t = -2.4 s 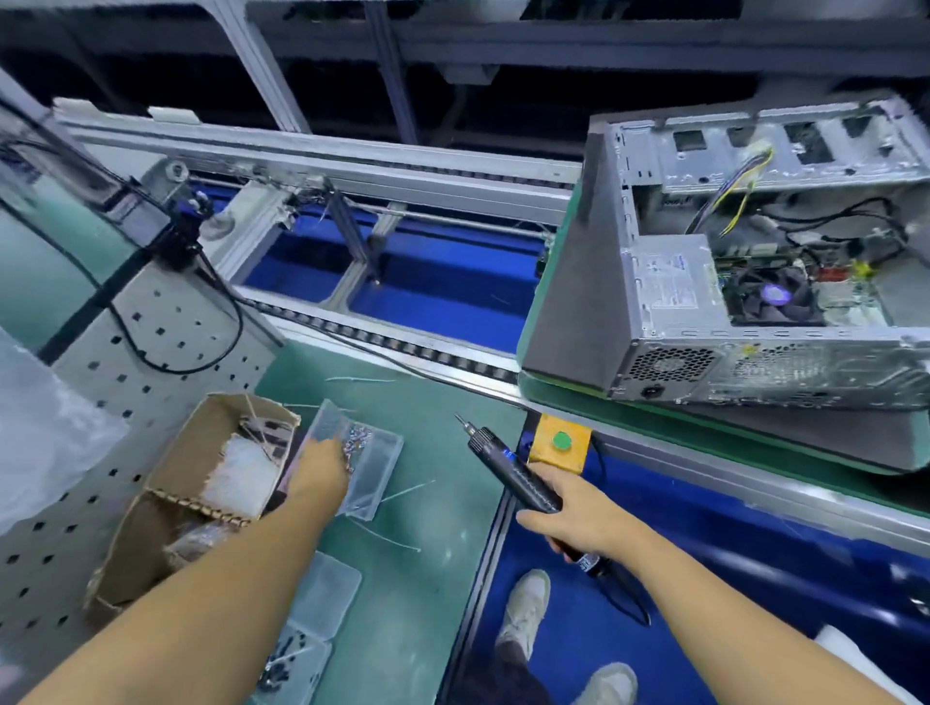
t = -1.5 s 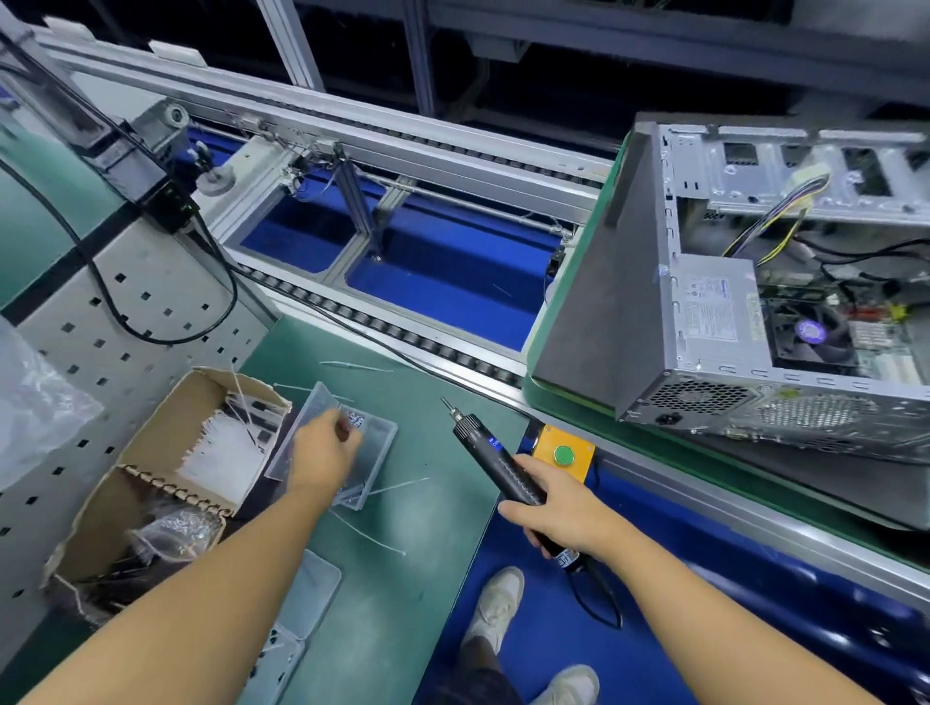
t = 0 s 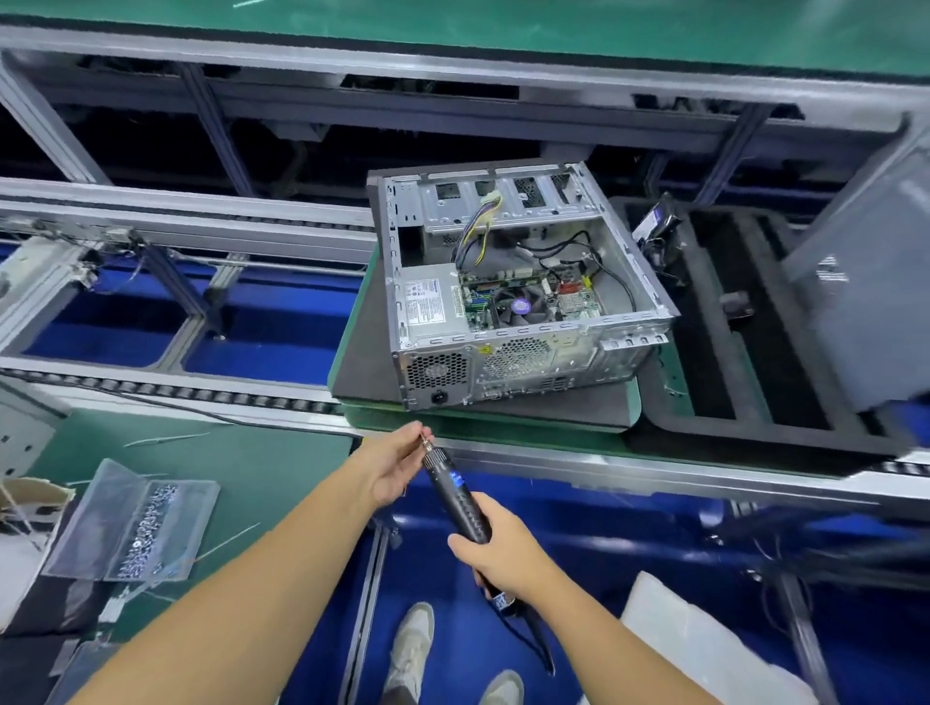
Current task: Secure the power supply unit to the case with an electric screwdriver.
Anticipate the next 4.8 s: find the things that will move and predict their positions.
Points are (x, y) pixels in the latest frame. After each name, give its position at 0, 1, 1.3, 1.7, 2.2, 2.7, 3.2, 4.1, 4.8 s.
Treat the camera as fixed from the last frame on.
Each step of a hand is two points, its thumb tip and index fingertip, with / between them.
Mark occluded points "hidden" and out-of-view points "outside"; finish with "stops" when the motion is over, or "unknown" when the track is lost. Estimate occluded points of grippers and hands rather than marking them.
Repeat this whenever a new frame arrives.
black corded electric screwdriver: (466, 515) (451, 504) (447, 507) (434, 504) (436, 500) (433, 524) (336, 523) (351, 519) (408, 508)
left hand: (422, 428)/(428, 430) (418, 412)/(422, 412) (420, 409)/(423, 410) (351, 321)/(367, 304) (428, 320)/(444, 297) (221, 445)/(230, 441) (114, 532)/(140, 523) (141, 500)/(153, 495) (340, 422)/(350, 421)
right hand: (452, 541)/(452, 513) (428, 519)/(437, 482) (425, 516)/(435, 483) (406, 510)/(417, 503) (405, 508)/(421, 498) (414, 553)/(419, 524) (316, 554)/(316, 513) (330, 548)/(336, 510) (389, 540)/(389, 495)

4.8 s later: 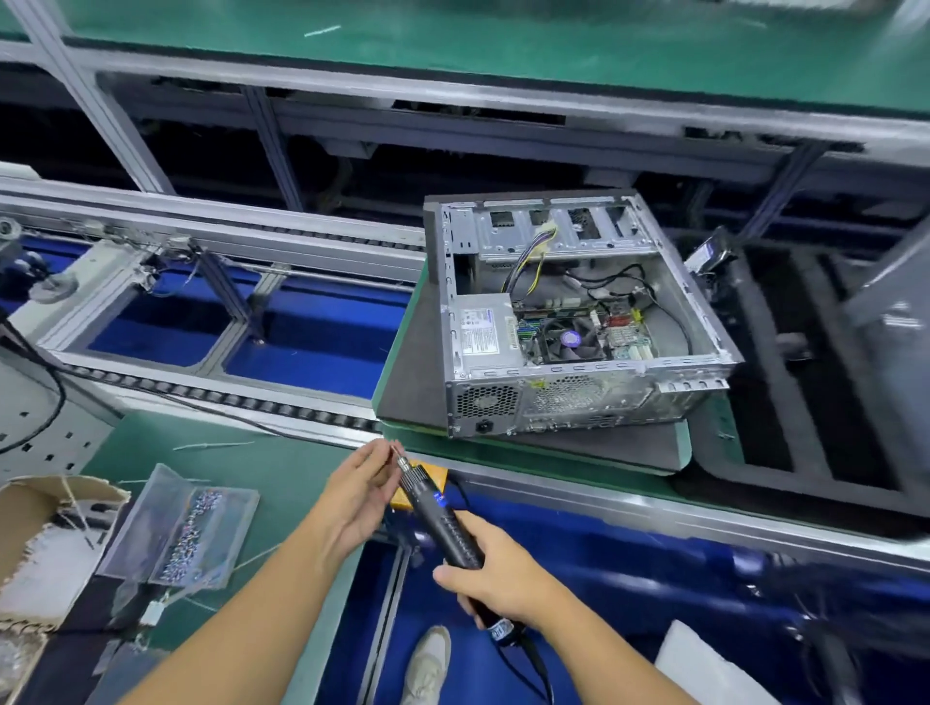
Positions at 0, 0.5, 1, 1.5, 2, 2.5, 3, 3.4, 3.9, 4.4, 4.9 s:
black corded electric screwdriver: (453, 542) (491, 556) (506, 556) (512, 517) (501, 518) (496, 522) (494, 519) (495, 517) (510, 523) (565, 495) (586, 310)
open metal computer case: (574, 317) (574, 317) (574, 317) (574, 317) (574, 317) (574, 317) (574, 317) (574, 317) (574, 317) (557, 303) (544, 290)
left hand: (387, 446)/(396, 445) (419, 454)/(421, 448) (441, 445)/(447, 439) (469, 393)/(477, 394) (471, 394)/(477, 396) (471, 394)/(475, 395) (459, 394)/(465, 406) (456, 331)/(485, 317) (484, 374)/(485, 327) (431, 351)/(460, 311) (537, 356)/(534, 335)
right hand: (434, 575)/(433, 525) (474, 593)/(470, 544) (486, 589)/(481, 541) (485, 538)/(491, 501) (472, 536)/(477, 506) (466, 531)/(477, 524) (460, 523)/(474, 521) (459, 518)/(473, 515) (479, 542)/(487, 521) (543, 518)/(556, 505) (575, 319)/(575, 329)

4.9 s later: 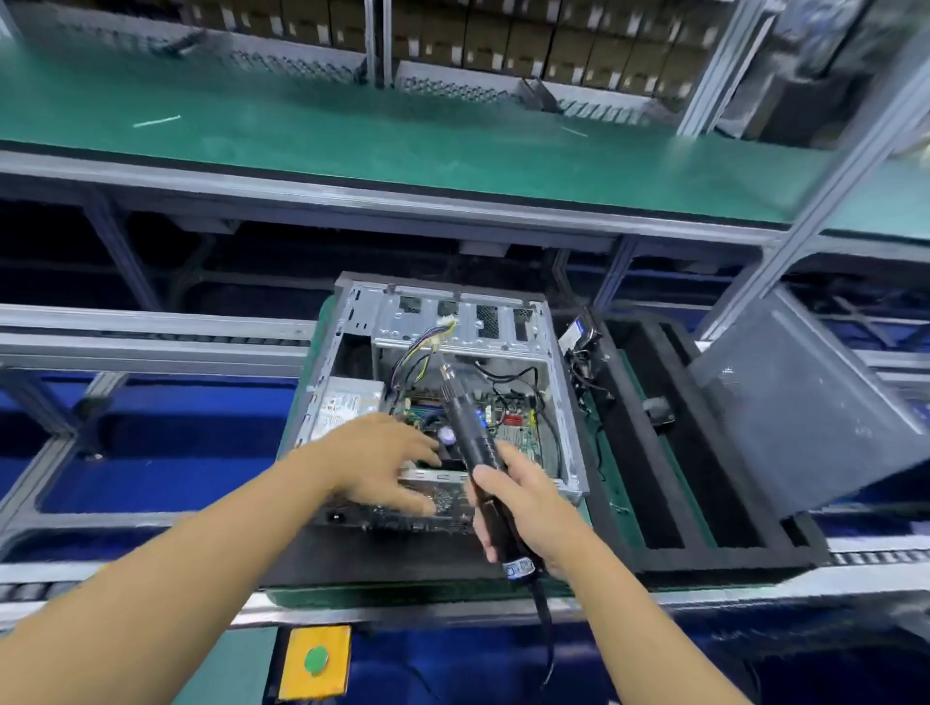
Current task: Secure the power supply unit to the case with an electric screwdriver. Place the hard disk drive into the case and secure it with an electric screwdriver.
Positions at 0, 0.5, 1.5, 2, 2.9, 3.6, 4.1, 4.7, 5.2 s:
black corded electric screwdriver: (481, 459) (533, 417) (542, 351) (529, 361) (432, 379) (429, 374) (426, 377) (426, 379) (511, 335)
hard disk drive: (575, 334) (575, 334) (578, 329) (591, 306) (485, 364) (502, 388) (499, 373) (495, 350) (500, 353)
left hand: (437, 502)/(431, 462) (467, 470)/(454, 457) (567, 331)/(547, 355) (547, 337)/(542, 350) (451, 348)/(474, 339) (454, 358)/(454, 358) (448, 362)/(444, 360) (448, 359)/(452, 361) (519, 304)/(531, 324)
right hand: (470, 472)/(472, 481) (516, 413)/(518, 394) (583, 326)/(598, 336) (605, 297)/(609, 300) (513, 388)/(500, 364) (506, 396)/(528, 404) (511, 366)/(508, 372) (485, 366)/(472, 363) (532, 342)/(517, 333)

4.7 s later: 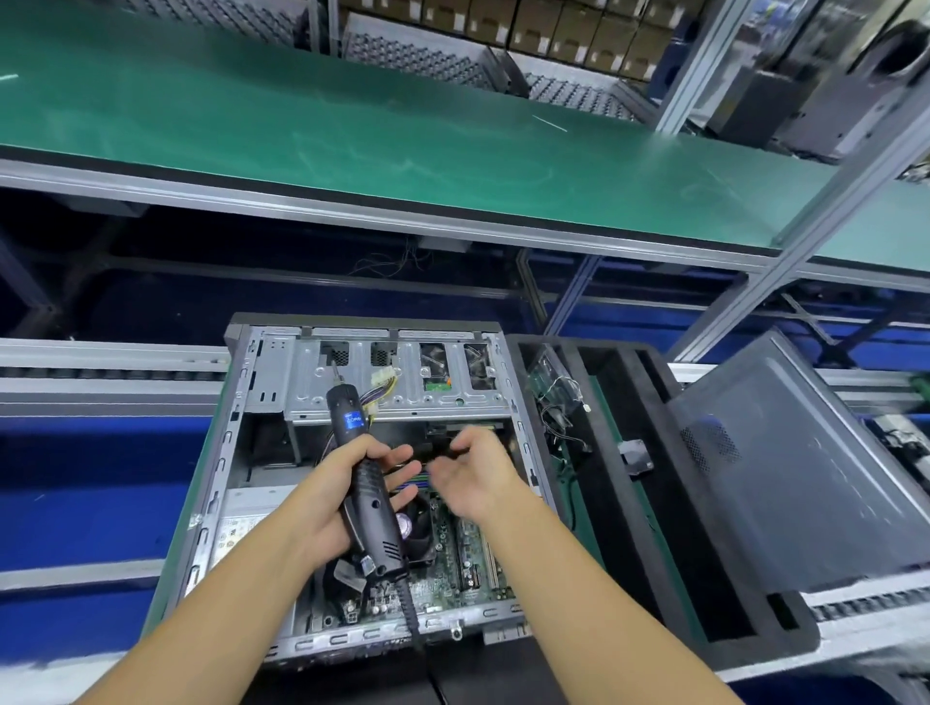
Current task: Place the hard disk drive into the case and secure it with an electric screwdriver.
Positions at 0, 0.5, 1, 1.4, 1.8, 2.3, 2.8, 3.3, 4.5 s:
black corded electric screwdriver: (365, 484) (480, 441) (658, 414) (685, 451) (652, 446) (677, 490) (756, 542) (767, 548) (792, 523)
left hand: (395, 453)/(400, 455) (492, 403)/(506, 420) (677, 418)/(642, 393) (681, 415)/(667, 431) (648, 415)/(632, 431) (648, 459)/(664, 497) (581, 579)/(575, 571) (574, 571)/(575, 578) (623, 516)/(627, 504)
right hand: (444, 449)/(428, 440) (509, 458)/(487, 431) (740, 445)/(738, 453) (688, 485)/(735, 433) (880, 480)/(896, 465) unknown

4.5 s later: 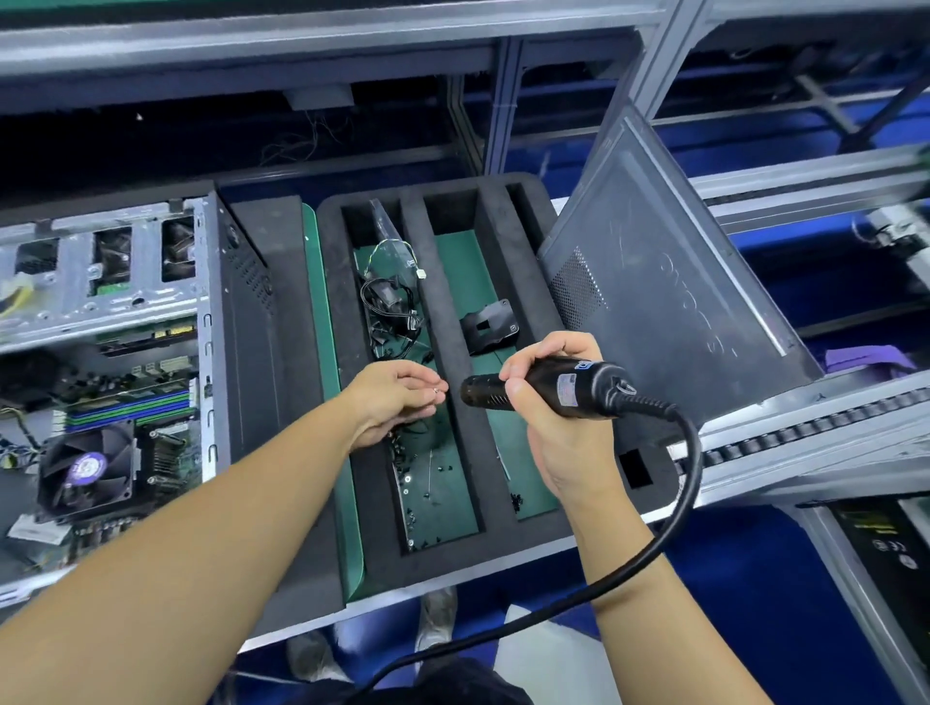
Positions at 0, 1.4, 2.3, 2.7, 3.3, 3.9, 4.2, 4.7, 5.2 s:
black corded electric screwdriver: (545, 388) (515, 370) (507, 368) (515, 339) (312, 164) outside outside outside outside
left hand: (433, 398)/(438, 384) (414, 382)/(407, 368) (405, 374)/(397, 364) (397, 367)/(397, 354) (279, 306)/(279, 282) (34, 280)/(23, 249) (80, 305)/(56, 261) (4, 279)/(4, 257) (107, 316)/(91, 334)
right hand: (508, 377)/(535, 352) (487, 353)/(519, 326) (472, 347)/(507, 316) (483, 329)/(512, 294) (247, 161)/(278, 90) outside outside outside outside

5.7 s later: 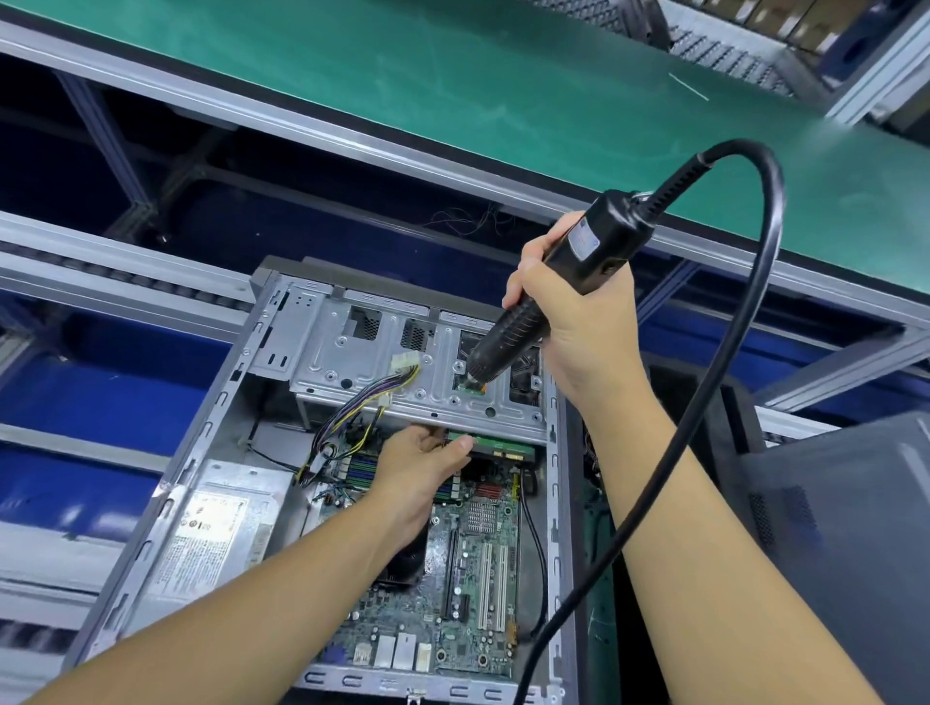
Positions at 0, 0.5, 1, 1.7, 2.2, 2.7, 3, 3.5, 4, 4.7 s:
black corded electric screwdriver: (555, 285) (549, 300) (547, 301) (570, 293) (586, 299) (603, 306) (611, 302) (612, 302) (611, 304) (589, 302)
left hand: (469, 445)/(457, 439) (470, 442)/(460, 433) (469, 429)/(442, 442) (431, 426)/(428, 434) (443, 406)/(452, 387) (452, 396)/(454, 383) (455, 394)/(455, 381) (453, 393)/(458, 380) (457, 397)/(472, 392) (476, 406)/(447, 422)
right hand: (517, 272)/(543, 249) (515, 285)/(537, 268) (514, 286)/(535, 269) (533, 272)/(564, 252) (547, 269)/(581, 251) (570, 277)/(608, 260) (575, 274)/(615, 254) (575, 276)/(614, 250) (563, 279)/(604, 252) (549, 278)/(581, 258)

